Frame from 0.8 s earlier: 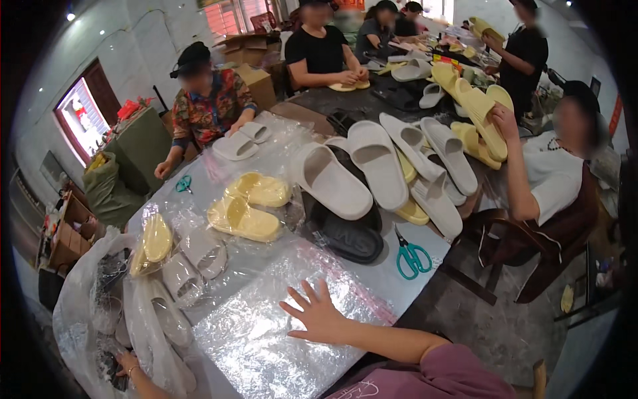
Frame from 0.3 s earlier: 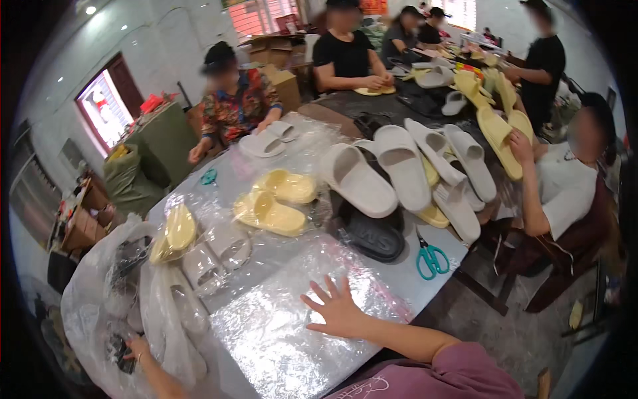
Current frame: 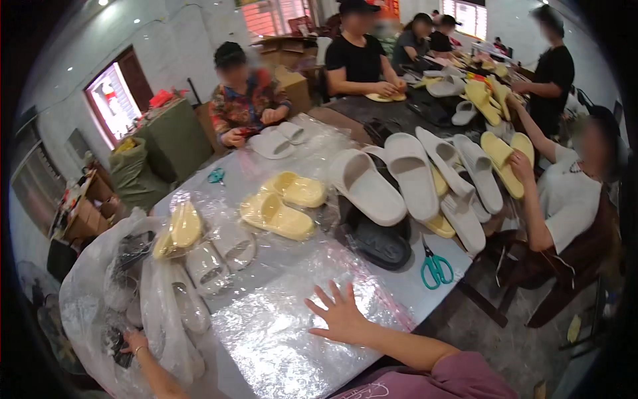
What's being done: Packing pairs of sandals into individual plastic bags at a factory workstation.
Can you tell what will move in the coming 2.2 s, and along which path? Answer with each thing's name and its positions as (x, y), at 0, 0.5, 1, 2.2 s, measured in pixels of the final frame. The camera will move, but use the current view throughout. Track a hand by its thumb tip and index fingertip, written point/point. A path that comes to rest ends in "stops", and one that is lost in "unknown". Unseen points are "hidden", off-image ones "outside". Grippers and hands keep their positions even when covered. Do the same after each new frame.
large translucent plastic sack of packed sandals: (126, 301) (135, 292) (115, 316) (130, 324)
left hand: (146, 331)/(143, 327) (148, 325)/(141, 318) (125, 349)/(109, 332) (191, 299)/(185, 278)

